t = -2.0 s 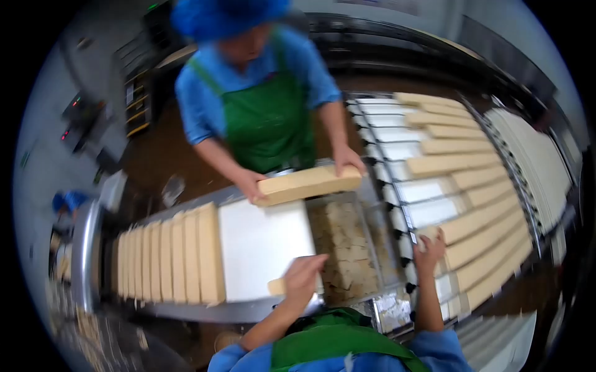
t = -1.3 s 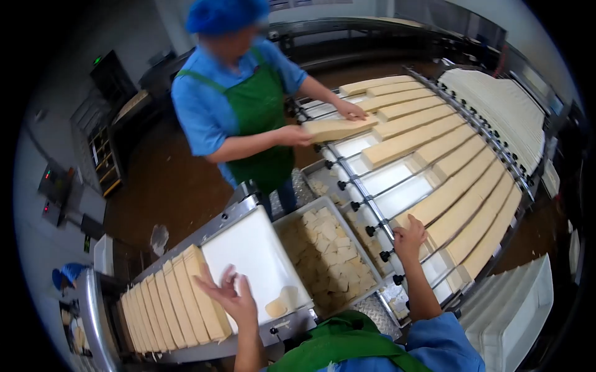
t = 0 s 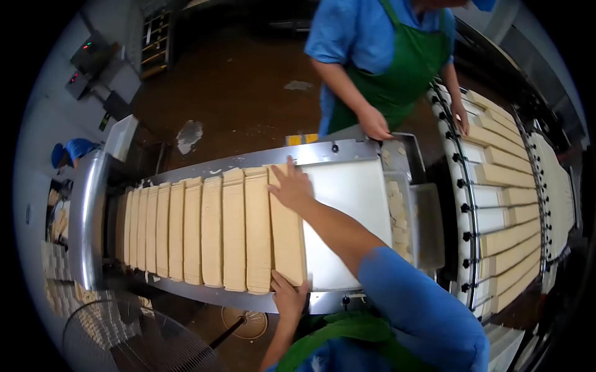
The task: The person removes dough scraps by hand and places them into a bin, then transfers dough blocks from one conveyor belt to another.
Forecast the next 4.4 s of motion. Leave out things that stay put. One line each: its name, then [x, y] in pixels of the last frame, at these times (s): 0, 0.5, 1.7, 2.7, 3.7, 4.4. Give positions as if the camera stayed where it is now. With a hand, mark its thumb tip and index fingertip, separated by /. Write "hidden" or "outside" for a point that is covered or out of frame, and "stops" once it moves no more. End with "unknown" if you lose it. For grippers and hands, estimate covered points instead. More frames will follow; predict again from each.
long dough block: [289, 228] [349, 225] [485, 218] [506, 220] stops
long dough block: [234, 230] [234, 230] [234, 230] [234, 230] [270, 229] [326, 224]
left hand: [306, 284]/[272, 273] [334, 279]/[311, 258] [478, 232]/[485, 212] [459, 238]/[461, 222] [292, 277]/[257, 272] [315, 277]/[287, 259]
right hand: [272, 186]/[281, 166] [349, 192]/[373, 176] [507, 208]/[506, 214] [555, 203]/[565, 193] [299, 212]/[302, 190] [324, 190]/[344, 174]

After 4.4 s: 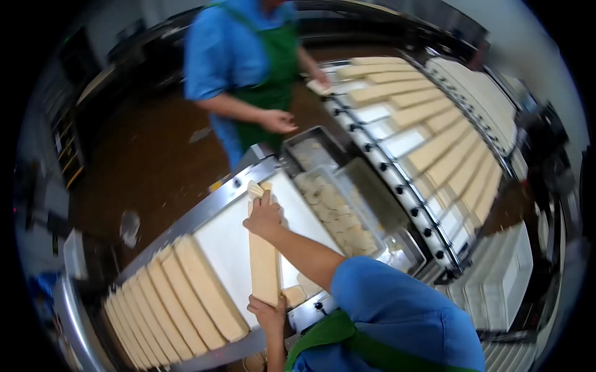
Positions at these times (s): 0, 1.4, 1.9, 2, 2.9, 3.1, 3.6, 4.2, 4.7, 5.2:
long dough block: [264, 251] [405, 141] [433, 144] stops
short broken dough chunk: hidden hidden hidden [223, 247] [223, 247] [223, 247] [231, 231] [348, 205] [379, 211] hidden
left hand: [282, 298]/[251, 296] [392, 156]/[388, 140] [393, 163]/[391, 149] [391, 177]/[388, 162] [247, 287]/[209, 262] [238, 280]/[216, 241] [232, 258]/[221, 218] [335, 233]/[323, 209] [377, 234]/[368, 214] [293, 232]/[280, 226]
right hand: [247, 223]/[258, 201] [417, 128]/[419, 131] [433, 124]/[433, 113] [461, 131]/[459, 116] [397, 190]/[393, 171] [398, 189]/[394, 171] stops

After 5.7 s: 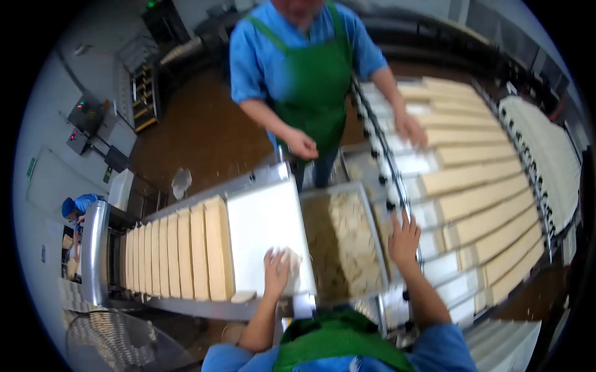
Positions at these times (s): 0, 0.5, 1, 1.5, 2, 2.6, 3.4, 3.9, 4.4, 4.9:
long dough block: [199, 253] [199, 253] [199, 253] [199, 253] [203, 251] [208, 251] [386, 283] [452, 328] [466, 317] [481, 308]
flat square dough scrap: [291, 260] [295, 257] [313, 247] hidden hidden hidden hidden hidden hidden hidden
left hand: [285, 263]/[279, 254] [282, 276]/[268, 273] [327, 255]/[316, 243] [238, 289]/[233, 284] [225, 291]/[206, 287] [228, 285]/[207, 281] [334, 299]/[336, 283] [391, 350]/[399, 358] [408, 344]/[418, 348] [415, 323]/[421, 319]
right hand: [394, 235]/[395, 215] [392, 236]/[394, 217] [392, 236]/[393, 217] [383, 237]/[384, 229] [226, 262]/[222, 252] [202, 220]/[209, 203] [436, 269]/[456, 274] [482, 298]/[481, 301] [488, 295]/[496, 292] [442, 330]/[446, 323]

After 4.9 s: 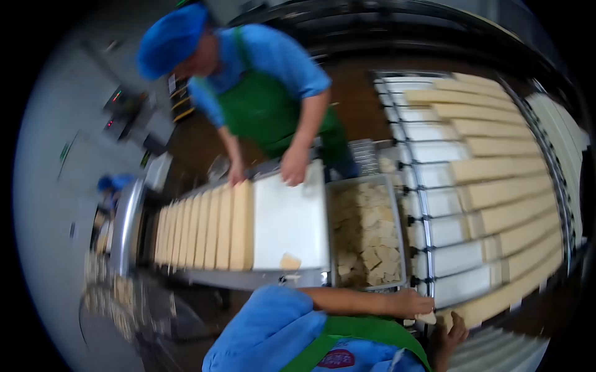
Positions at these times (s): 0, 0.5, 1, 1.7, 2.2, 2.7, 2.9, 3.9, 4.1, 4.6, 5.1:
long dough block: [484, 305] [468, 307] [468, 307] [468, 307] [468, 307] [468, 307] [468, 307] [468, 307] [468, 307] hidden hidden
long dough block: [224, 227] [224, 227] [224, 227] [245, 221] [248, 226] [304, 219] [367, 232] [466, 288] [478, 281] [483, 280] [483, 280]
left hand: [417, 313]/[423, 309] [361, 267]/[360, 253] [236, 261]/[218, 260] [242, 258]/[223, 253] [246, 258]/[228, 252] [277, 246]/[263, 227] [319, 254]/[314, 226] [427, 306]/[445, 293] [429, 297]/[449, 285] [364, 257]/[367, 238] [344, 268]/[349, 261]
right hand: [443, 326]/[449, 318] [436, 317]/[437, 312] [393, 276]/[391, 270] [243, 213]/[248, 197] [232, 196]/[241, 180] [324, 193]/[351, 185] [411, 222]/[437, 225] [495, 271]/[506, 269] [461, 284]/[473, 270] [439, 285]/[441, 278] [401, 250]/[411, 243]

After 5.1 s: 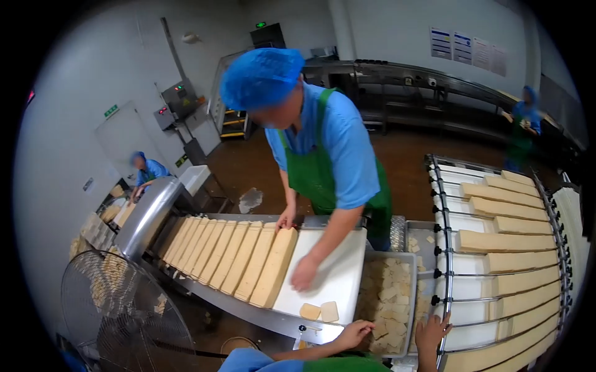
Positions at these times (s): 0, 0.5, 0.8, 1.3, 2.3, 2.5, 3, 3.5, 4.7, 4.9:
long dough block: [255, 262] [255, 262] [255, 262] [273, 263] [321, 269] [351, 276] [452, 339] [468, 338] [529, 299] [529, 299]
flat dough scrap: hidden hidden hidden [315, 312] [315, 312] [315, 312] [315, 312] [315, 312] [315, 312] [345, 309]
left hand: [367, 331]/[374, 326] [334, 322]/[341, 320] [282, 303]/[279, 296] [263, 297]/[246, 288] [293, 302]/[284, 282] [314, 297]/[310, 276] [412, 351]/[432, 330] [439, 347]/[455, 331] [366, 311]/[360, 298] [347, 318]/[336, 303]
right hand: [420, 324]/[430, 319] [421, 324]/[427, 325] [411, 313]/[415, 314] [296, 282]/[296, 276] [324, 248]/[346, 238] [370, 264]/[395, 265] [492, 325]/[492, 335] [507, 322]/[508, 327] [433, 319]/[449, 303] [428, 317]/[444, 299]

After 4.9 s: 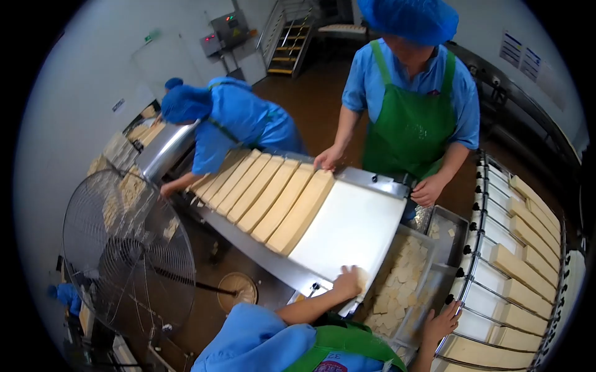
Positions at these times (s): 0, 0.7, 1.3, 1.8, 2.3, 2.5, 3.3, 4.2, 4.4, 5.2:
long dough block: [283, 203] [283, 203] [299, 209] [298, 214] [353, 231] [386, 250] [464, 323] [496, 333] stops
small dough scrap slices: hidden hidden hidden [306, 263] [306, 263] [306, 263] [306, 263] [306, 263] [306, 263] [380, 278]
left hand: [361, 288]/[355, 268] [295, 245]/[294, 240] [277, 240]/[262, 225] [284, 240]/[266, 224] [313, 252]/[307, 231] [346, 261]/[347, 236] [446, 322]/[464, 300] [419, 298]/[432, 281] [372, 280]/[371, 261] [374, 285]/[374, 268]
right hand: [435, 314]/[456, 301] [411, 305]/[424, 296] [295, 229]/[295, 222] [296, 173]/[308, 164] [365, 209]/[390, 207] [416, 242]/[440, 253] [499, 325]/[497, 334] [458, 318]/[461, 314] [458, 319]/[462, 316] [436, 304]/[451, 292]

